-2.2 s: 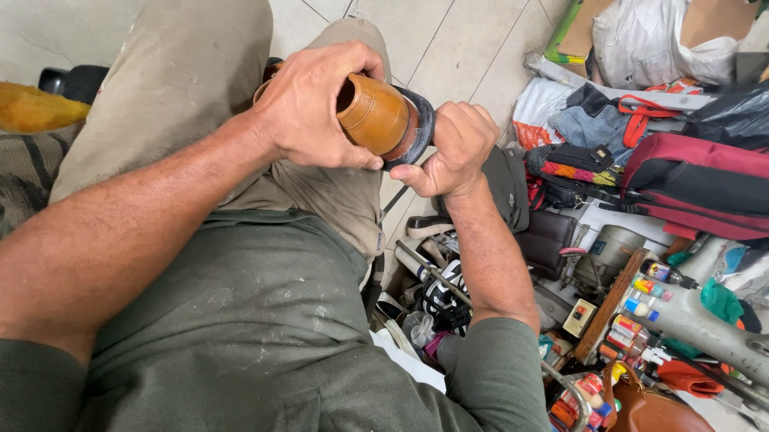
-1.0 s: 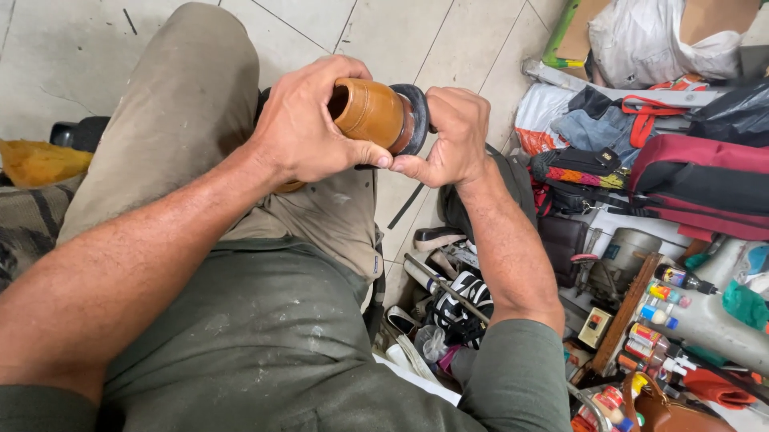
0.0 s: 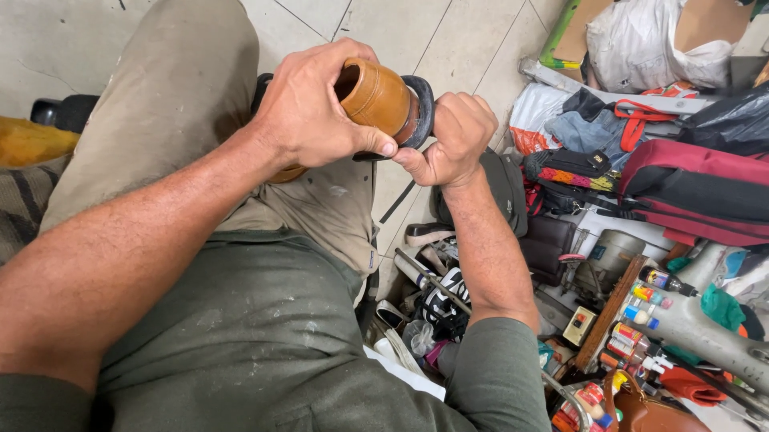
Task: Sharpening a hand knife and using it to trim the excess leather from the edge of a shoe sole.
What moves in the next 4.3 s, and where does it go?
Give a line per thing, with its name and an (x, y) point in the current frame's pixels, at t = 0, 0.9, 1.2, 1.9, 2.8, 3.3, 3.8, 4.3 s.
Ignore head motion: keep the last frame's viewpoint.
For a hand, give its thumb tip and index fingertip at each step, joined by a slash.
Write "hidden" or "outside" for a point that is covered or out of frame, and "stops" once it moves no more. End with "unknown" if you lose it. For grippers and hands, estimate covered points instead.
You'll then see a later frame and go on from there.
tan leather loafer: (373, 106) (336, 139) (312, 119) (311, 123) (308, 126) (316, 108) (309, 151) (307, 155)
black sole trimming strip: hidden hidden hidden hidden (373, 17) outside (358, 44) (361, 51)
left hand: (392, 154)/(372, 76) (392, 85)/(352, 8) (367, 62)/(314, 2) (372, 61)/(317, 7) (370, 58)/(313, 10) (358, 10)/outside (349, 60)/(294, 39) (349, 67)/(295, 45)
right hand: (400, 155)/(438, 136) (391, 97)/(414, 69) (370, 73)/(394, 48) (372, 75)/(395, 56) (375, 70)/(405, 65) (367, 63)/(393, 30) (351, 109)/(375, 76) (353, 113)/(387, 82)

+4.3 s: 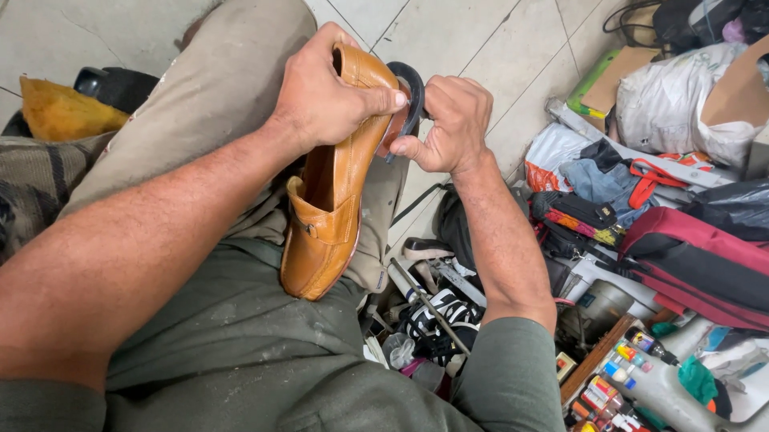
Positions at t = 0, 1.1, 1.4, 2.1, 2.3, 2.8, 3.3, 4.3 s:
tan leather loafer: (340, 175) (341, 179) (339, 176) (337, 172) (337, 172) (336, 172) (335, 172) (327, 197)
black sole trimming strip: (415, 86) (412, 86) (414, 86) (413, 87) (413, 86) (414, 87) (413, 87) (394, 113)
left hand: (400, 100)/(351, 68) (400, 92)/(344, 65) (402, 93)/(346, 65) (400, 90)/(347, 65) (400, 91)/(349, 63) (401, 87)/(353, 65) (404, 85)/(358, 74) (373, 107)/(400, 108)
right hand: (396, 147)/(432, 119) (374, 169)/(423, 112) (381, 135)/(417, 114) (376, 134)/(422, 129) (374, 136)/(421, 130) (378, 143)/(423, 139) (379, 143)/(420, 148) (366, 151)/(401, 151)

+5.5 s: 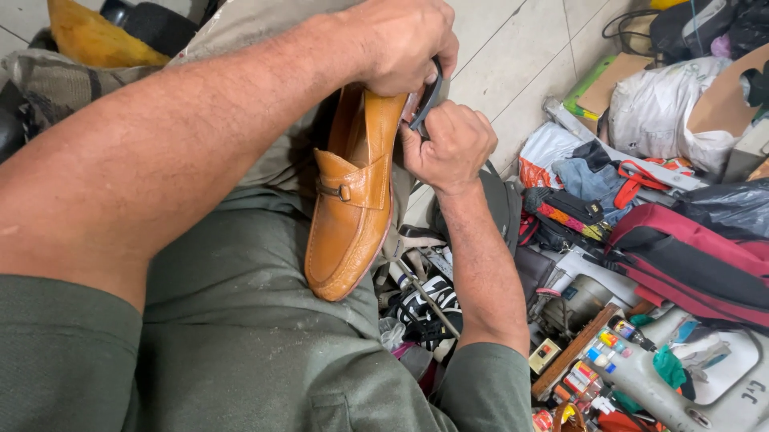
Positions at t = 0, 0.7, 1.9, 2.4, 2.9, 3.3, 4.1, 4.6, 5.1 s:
tan leather loafer: (363, 162) (361, 164) (363, 161) (361, 157) (457, 150) (493, 79) (484, 90) (486, 111) (398, 102)
small hand knife: hidden hidden (454, 151) (401, 191) (466, 203) (469, 195) (456, 185) (498, 175) (432, 165)
black sole trimming strip: (434, 86) (436, 85) (451, 44) (444, 29) hidden hidden hidden hidden hidden
left hand: (428, 73)/(438, 77) (421, 77)/(436, 92) (428, 32)/(431, 39) (427, 13)/(417, 22) outside (514, 113)/(545, 2) (433, 148)/(450, 175) (429, 170)/(450, 196) (390, 168)/(394, 80)
right hand: (406, 117)/(438, 138) (410, 120)/(432, 133) (432, 144)/(444, 162) (398, 206)/(377, 161) (440, 221)/(450, 172) (424, 192)/(473, 151) (437, 190)/(433, 169) (460, 201)/(468, 150) (403, 169)/(414, 148)

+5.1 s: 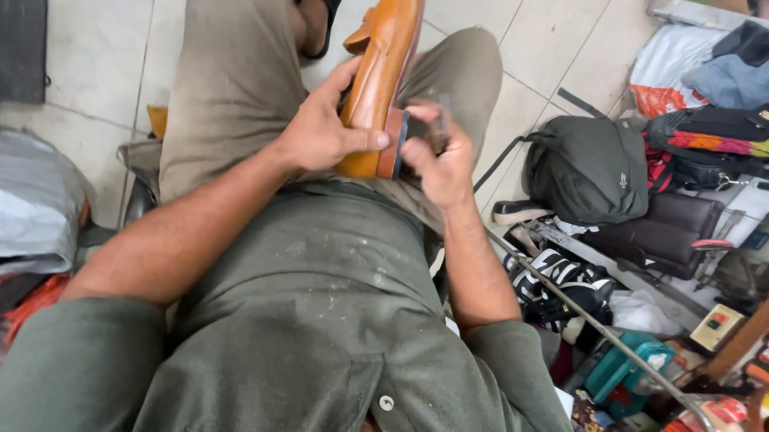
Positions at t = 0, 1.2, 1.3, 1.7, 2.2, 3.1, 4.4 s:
tan leather loafer: (380, 78) (357, 108) (361, 102) (364, 133) (349, 133) (343, 140) (339, 139)
small hand knife: (440, 126) (446, 102) (449, 91) (424, 152) (383, 160) (376, 170) (363, 174)
left hand: (390, 143)/(375, 59) (374, 160)/(358, 129) (377, 156)/(361, 122) (373, 195)/(336, 162) (354, 196)/(317, 165) (335, 204)/(318, 165) (332, 218)/(317, 168)
right hand: (412, 140)/(415, 116) (446, 88)/(427, 110) (453, 80)/(428, 100) (422, 159)/(411, 144) (378, 159)/(377, 157) (355, 204)/(385, 167) (345, 199)/(386, 169)

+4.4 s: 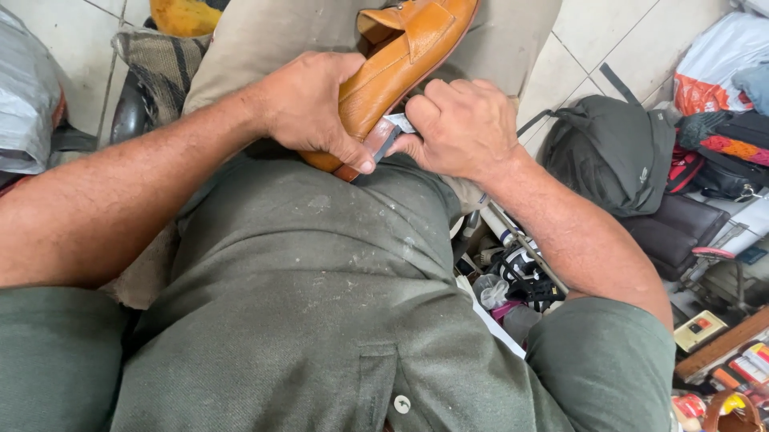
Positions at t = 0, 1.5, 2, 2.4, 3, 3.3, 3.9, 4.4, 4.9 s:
tan leather loafer: (390, 74) (388, 78) (387, 78) (386, 74) (387, 76) (388, 75) (390, 72) (399, 59) (442, 22)
small hand knife: (408, 122) (408, 131) (400, 133) (406, 133) (395, 134) (399, 136) (397, 139) (481, 166) (502, 150)
left hand: (366, 168)/(356, 105) (365, 172)/(356, 102) (365, 170)/(356, 102) (364, 172)/(359, 101) (364, 173)/(358, 102) (365, 173)/(357, 99) (358, 185)/(360, 100) (372, 178)/(368, 82) (432, 125)/(404, 42)
right hand: (384, 149)/(434, 122) (387, 146)/(438, 131) (379, 149)/(424, 129) (383, 149)/(434, 135) (379, 148)/(423, 134) (379, 148)/(428, 136) (380, 150)/(428, 137) (448, 164)/(464, 145) (451, 143)/(480, 141)

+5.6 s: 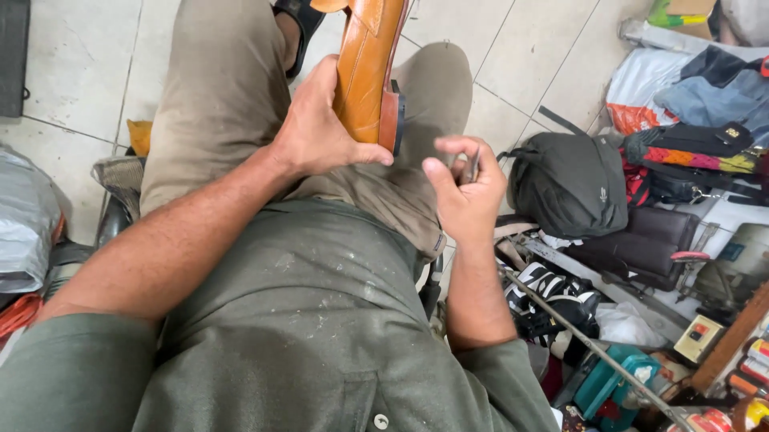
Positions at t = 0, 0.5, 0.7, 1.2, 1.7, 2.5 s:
tan leather loafer: (367, 62) (374, 51) (372, 59) (362, 86) (308, 87) outside
small hand knife: (471, 168) (448, 106) (445, 108) (482, 86) (412, 128) (432, 129)
left hand: (391, 161)/(356, 75) (367, 180)/(376, 58) (384, 123)/(355, 12) (373, 11)/outside outside outside
right hand: (432, 160)/(446, 154) (420, 125)/(417, 71) (460, 102)/(427, 61) (455, 73)/(445, 45) (378, 149)/(381, 81) (400, 130)/(407, 107)

